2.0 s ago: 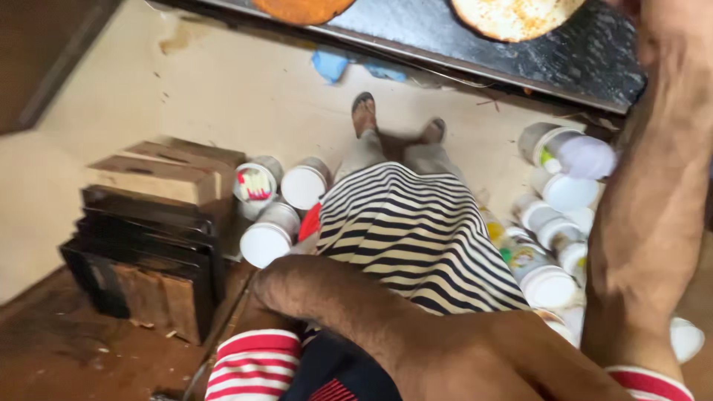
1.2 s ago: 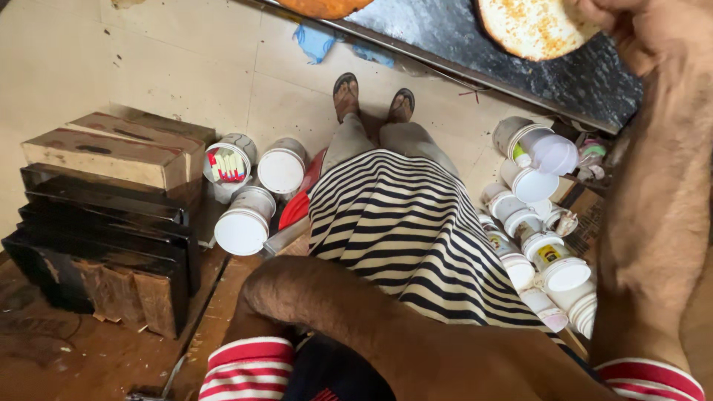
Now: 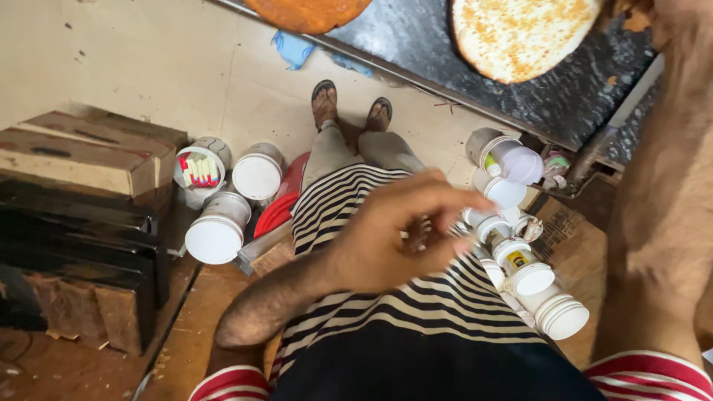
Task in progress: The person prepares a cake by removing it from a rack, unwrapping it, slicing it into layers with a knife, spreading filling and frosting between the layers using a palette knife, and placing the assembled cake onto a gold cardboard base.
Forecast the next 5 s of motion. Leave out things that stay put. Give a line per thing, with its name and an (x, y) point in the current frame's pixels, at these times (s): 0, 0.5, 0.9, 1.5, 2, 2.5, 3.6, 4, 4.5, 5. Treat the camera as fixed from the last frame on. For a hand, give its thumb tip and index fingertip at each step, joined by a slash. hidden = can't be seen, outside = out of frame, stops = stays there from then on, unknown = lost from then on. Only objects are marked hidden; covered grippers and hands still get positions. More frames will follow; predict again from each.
plain orange cake layer: (306, 11) (306, 11) (306, 11) (306, 11) (306, 11) (306, 11) outside outside outside outside
left hand: (471, 246)/(491, 208) (410, 104)/(402, 75) (406, 99)/(393, 61) (389, 64)/(387, 58) (388, 65)/(386, 59) (387, 60)/(386, 58) outside outside outside outside
right hand: outside (572, 52)/(569, 41) (522, 57)/(520, 41) (608, 29)/(613, 21) outside (551, 43)/(549, 23) outside outside (619, 12)/outside outside

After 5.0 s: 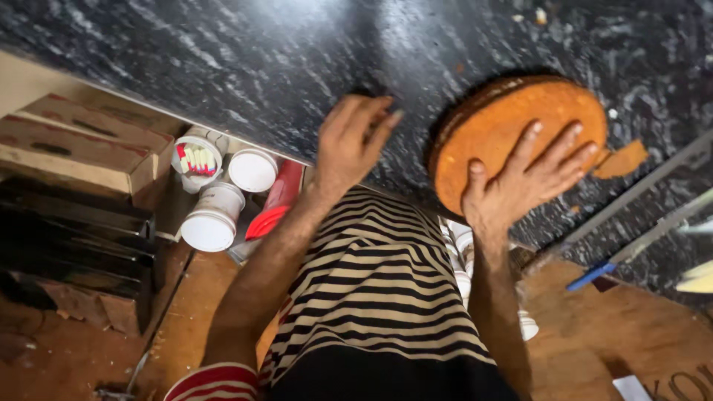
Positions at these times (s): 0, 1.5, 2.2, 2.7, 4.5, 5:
plain orange cake layer: (518, 145) (518, 158) (531, 172) (524, 169) hidden hidden
left hand: (405, 118)/(393, 97) (394, 128)/(391, 124) (400, 114)/(392, 103) (546, 177)/(558, 120) unknown
right hand: (477, 160)/(541, 122) (479, 140)/(554, 122) (518, 229)/(508, 211) (477, 244)/(497, 220) (565, 222)/(571, 227) (590, 253)/(585, 257)

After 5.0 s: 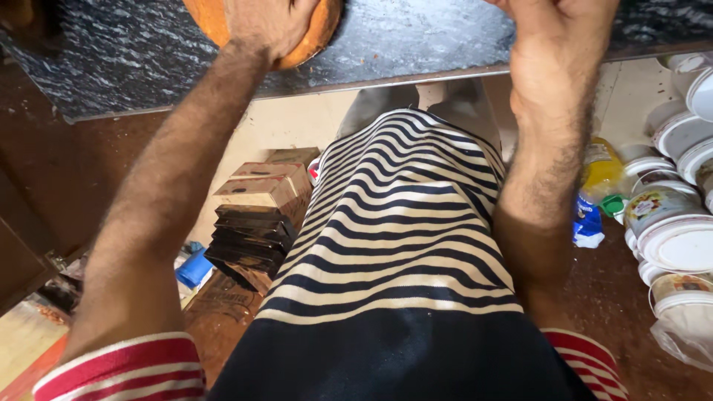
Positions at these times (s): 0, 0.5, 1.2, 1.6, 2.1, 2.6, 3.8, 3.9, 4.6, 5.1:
plain orange cake layer: hidden (263, 12) outside outside outside outside outside outside outside hidden

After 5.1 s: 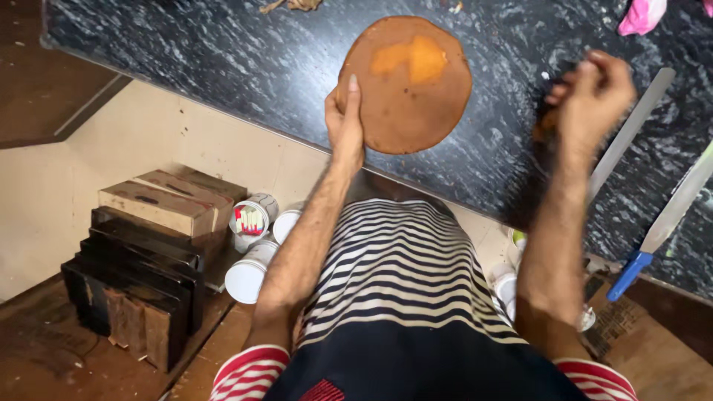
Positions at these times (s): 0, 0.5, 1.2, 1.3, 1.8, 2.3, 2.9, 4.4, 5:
piece of cake crust: hidden (582, 104) (535, 154) (536, 158) (412, 112) (256, 116) (317, 113) hidden (332, 142)
blue-handled palette knife: (668, 221) (668, 221) (703, 203) (692, 208) (671, 210) (428, 149) (399, 186) (681, 211) (384, 215)
left hand: (352, 79)/(356, 75) (459, 114)/(448, 56) (529, 155)/(537, 147) (525, 156)/(531, 148) (401, 107)/(410, 87) (261, 116)/(270, 98) (331, 112)/(338, 99) (431, 185)/(428, 123) (269, 201)/(253, 175)
right hand: (585, 67)/(587, 58) (571, 122)/(598, 115) (635, 230)/(679, 224) (639, 253)/(679, 241) (618, 256)/(631, 244) (410, 205)/(422, 188) (417, 242)/(419, 220) (645, 225)/(680, 216) (249, 186)/(252, 165)

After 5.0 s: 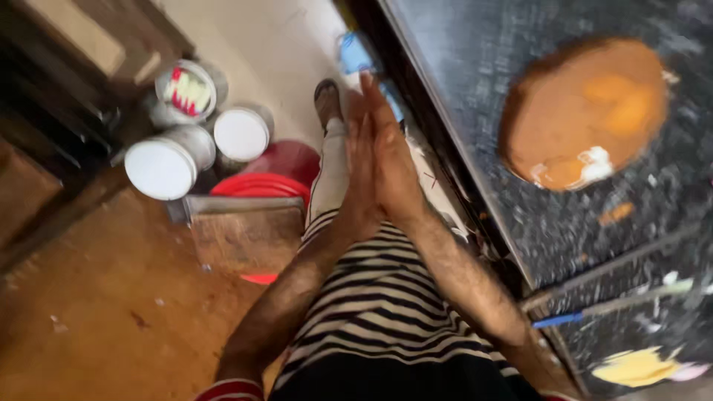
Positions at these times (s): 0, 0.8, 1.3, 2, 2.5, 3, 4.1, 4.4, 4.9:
blue-handled palette knife: (618, 304) hidden hidden hidden hidden hidden (641, 328) outside (610, 337)
square gold cake board: hidden hidden hidden hidden (415, 133) (413, 133) (556, 258) (603, 328) (612, 316)
left hand: (401, 169)/(380, 116) (294, 182)/(293, 178) (300, 187)/(302, 183) (396, 177)/(393, 168) (429, 150)/(419, 145) (417, 142)/(411, 133) (522, 278)/(525, 245) (599, 328)/(603, 308) (607, 317)/(611, 302)
right hand: (388, 137)/(374, 96) (367, 86)/(389, 65) (347, 70)/(364, 42) (429, 147)/(443, 137) (424, 171)/(433, 155) (426, 139)/(422, 141) (575, 326)/(607, 333) (663, 369)/(677, 365) (572, 362)/(590, 355)

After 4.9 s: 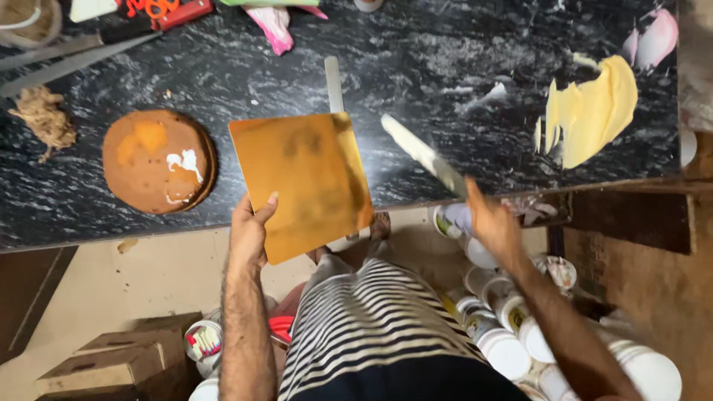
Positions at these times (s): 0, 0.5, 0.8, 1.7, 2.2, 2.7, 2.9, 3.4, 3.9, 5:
plain orange cake layer: (209, 169) (209, 169) (209, 169) (209, 169) (209, 169) hidden hidden hidden hidden (122, 233)
cream-topped cake layer with brown underside: (156, 160) (156, 160) (156, 160) (156, 160) (156, 160) (156, 160) (156, 160) (148, 151) (98, 168) hidden
piece of cake crust: (180, 187) (180, 187) (180, 187) (180, 187) (180, 187) (180, 187) (180, 187) (173, 179) (115, 211) hidden
blue-handled palette knife: (430, 160) (450, 158) (515, 152) (360, 162) (357, 190) (447, 122) (430, 155) stops
square gold cake board: (301, 184) (318, 172) (312, 170) (324, 149) (327, 140) (124, 200) outside (40, 257) (44, 249) (126, 220)
left hand: (275, 197)/(277, 184) (296, 185)/(296, 165) (289, 190)/(280, 163) (298, 175)/(282, 145) (287, 155)/(283, 135) (97, 256)/(74, 239) outside (31, 290)/(20, 271) (19, 277)/(29, 255) (99, 269)/(127, 251)
right hand: (469, 205)/(470, 182) (448, 220)/(459, 189) (515, 217)/(525, 190) (390, 227)/(389, 203) (389, 238)/(374, 215) (452, 172)/(453, 153) (353, 161)/(355, 146) (195, 115)/(198, 133) (123, 131)/(114, 126) (124, 219)/(116, 186)

